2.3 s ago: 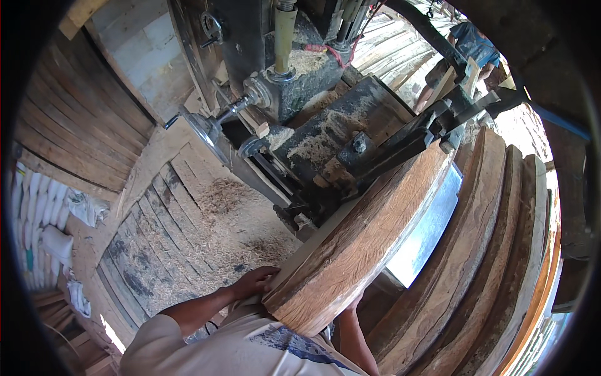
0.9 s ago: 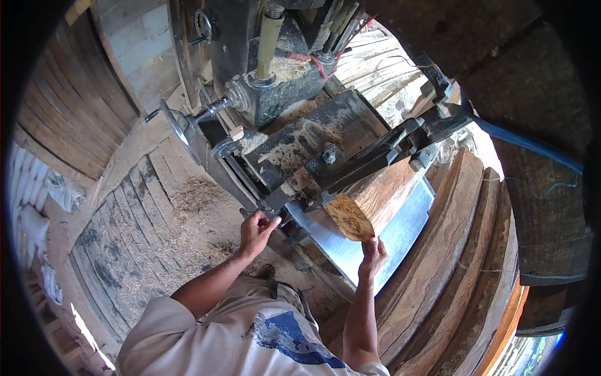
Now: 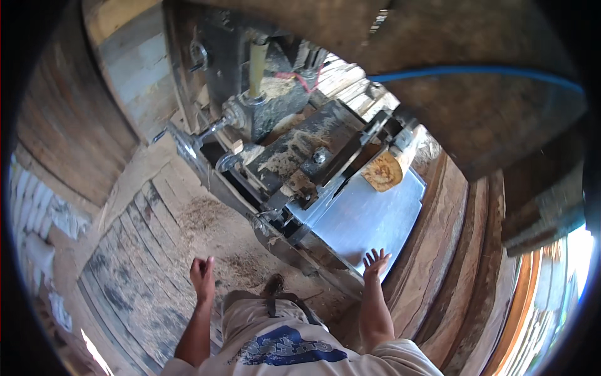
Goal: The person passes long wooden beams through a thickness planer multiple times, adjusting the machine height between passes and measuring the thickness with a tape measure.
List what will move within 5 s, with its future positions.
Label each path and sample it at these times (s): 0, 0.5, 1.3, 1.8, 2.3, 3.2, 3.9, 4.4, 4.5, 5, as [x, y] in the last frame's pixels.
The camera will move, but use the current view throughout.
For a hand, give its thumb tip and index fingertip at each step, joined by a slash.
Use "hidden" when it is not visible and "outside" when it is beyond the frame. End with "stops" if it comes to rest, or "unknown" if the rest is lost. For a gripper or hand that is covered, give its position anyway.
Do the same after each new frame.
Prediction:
long wooden beam: [393, 160] [393, 160] [343, 223] [234, 373] outside outside outside outside outside outside
left hand: [210, 259]/[206, 269] [197, 273]/[190, 274] [289, 292]/[271, 256] outside/[178, 363] outside outside outside outside outside outside
right hand: [390, 254]/[380, 249] [329, 325]/[319, 315] [298, 293]/[278, 281] unknown

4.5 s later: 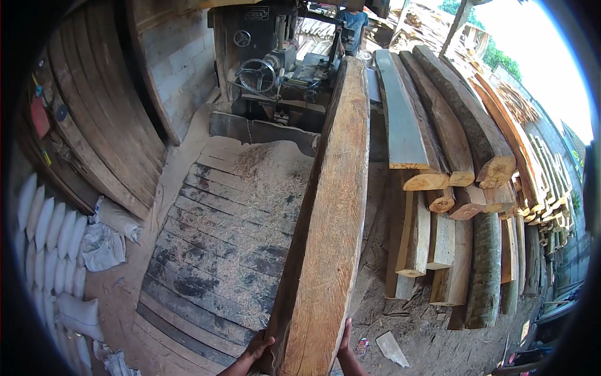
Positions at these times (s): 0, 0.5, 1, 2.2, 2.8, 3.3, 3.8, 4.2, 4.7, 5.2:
long wooden beam: [331, 207] [338, 174] [340, 138] [351, 86] [348, 74] [349, 66] [354, 63] [356, 66] [355, 60] [355, 60]
left hand: [272, 340]/[274, 332] [284, 307]/[285, 303] [299, 255]/[297, 261] [330, 140]/[321, 157] [338, 114]/[328, 131] [338, 108]/[329, 108] [341, 91]/[334, 97] [314, 131]/[308, 139] [300, 172]/[299, 183] [304, 133]/[295, 143]

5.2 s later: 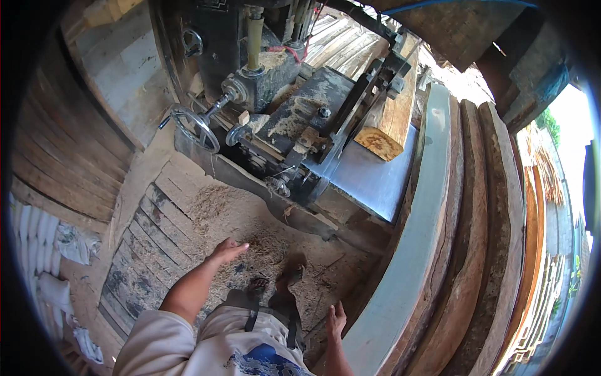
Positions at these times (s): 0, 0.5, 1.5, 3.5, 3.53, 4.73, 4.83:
long wooden beam: [390, 111] [365, 139] [357, 280] [375, 233] stops
adjustable metal guide fence with locking handle: [324, 132] [324, 132] [324, 132] [305, 138] [305, 138] [317, 140] [313, 137]
left hand: [246, 247]/[234, 248] [318, 191]/[313, 187] outside/[266, 358] [263, 174]/[259, 178] [261, 173]/[258, 178] [289, 171]/[282, 162] [280, 168]/[283, 161]
right hand: [330, 307]/[338, 301] [308, 354]/[317, 350] [308, 370]/[297, 362] [284, 192]/[288, 195] [278, 194]/[283, 198] [276, 189]/[281, 192] [267, 204]/[282, 205]

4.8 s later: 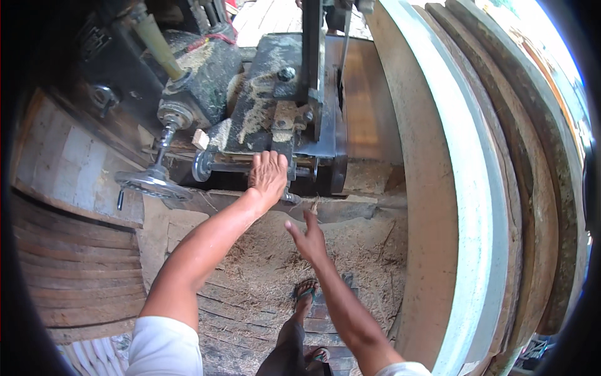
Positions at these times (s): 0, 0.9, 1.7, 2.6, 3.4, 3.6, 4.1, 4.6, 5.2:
long wooden beam: [446, 179] [447, 328] outside outside outside outside outside [334, 369] [357, 225]
adjustable metal guide fence with locking handle: [297, 111] [296, 94] stops
left hand: [279, 171]/[278, 161] outside outside outside outside outside outside outside [323, 375]/[312, 337]
right hand: [287, 223]/[306, 212] [400, 353]/[377, 348] outside outside outside outside outside outside/[370, 361] [414, 281]/[388, 270]

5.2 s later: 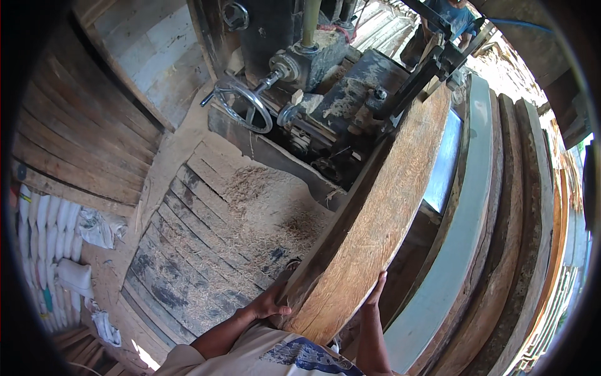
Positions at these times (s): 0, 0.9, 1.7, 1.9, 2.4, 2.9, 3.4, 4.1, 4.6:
long wooden beam: [380, 207] [414, 145] [434, 104] [434, 104] [434, 104] [417, 140] [391, 247] [416, 215] [416, 215]
adjustable metal guide fence with locking handle: [385, 113] [385, 113] [385, 113] [385, 113] [385, 113] [385, 113] [385, 113] [369, 120] [355, 110]
left hand: [290, 312]/[291, 281] [350, 201]/[340, 198] [345, 194]/[335, 204] [334, 201]/[323, 213] [322, 217]/[312, 215] [357, 188]/[354, 196] [306, 317]/[320, 323] [342, 176]/[334, 166] [334, 177]/[329, 178]
right hand: [387, 274]/[370, 260] [420, 204]/[407, 197] [445, 165]/[430, 163] [435, 210]/[421, 207] [430, 240]/[417, 234] [396, 230]/[403, 230] [323, 360]/[330, 341] [333, 211]/[327, 209] [279, 175]/[275, 179]

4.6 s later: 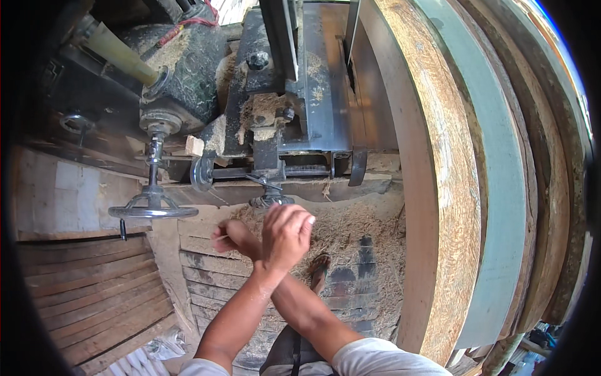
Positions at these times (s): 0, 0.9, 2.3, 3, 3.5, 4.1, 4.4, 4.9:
long wooden beam: [439, 169] [439, 169] [439, 169] [439, 169] [428, 216] [405, 298] [373, 336] outside
adjustable metal guide fence with locking handle: [277, 102] [281, 98] [285, 102] [302, 93] [282, 104] stops
left hand: [312, 216]/[307, 219] [282, 181]/[278, 187] [278, 184]/[270, 187] [273, 172]/[268, 157] [380, 331]/[386, 333] outside outside outside
right hand: [258, 226]/[258, 233] [292, 178]/[282, 183] [291, 184]/[281, 191] [308, 180]/[300, 181] [430, 364]/[450, 349] outside/[401, 374] outside outside

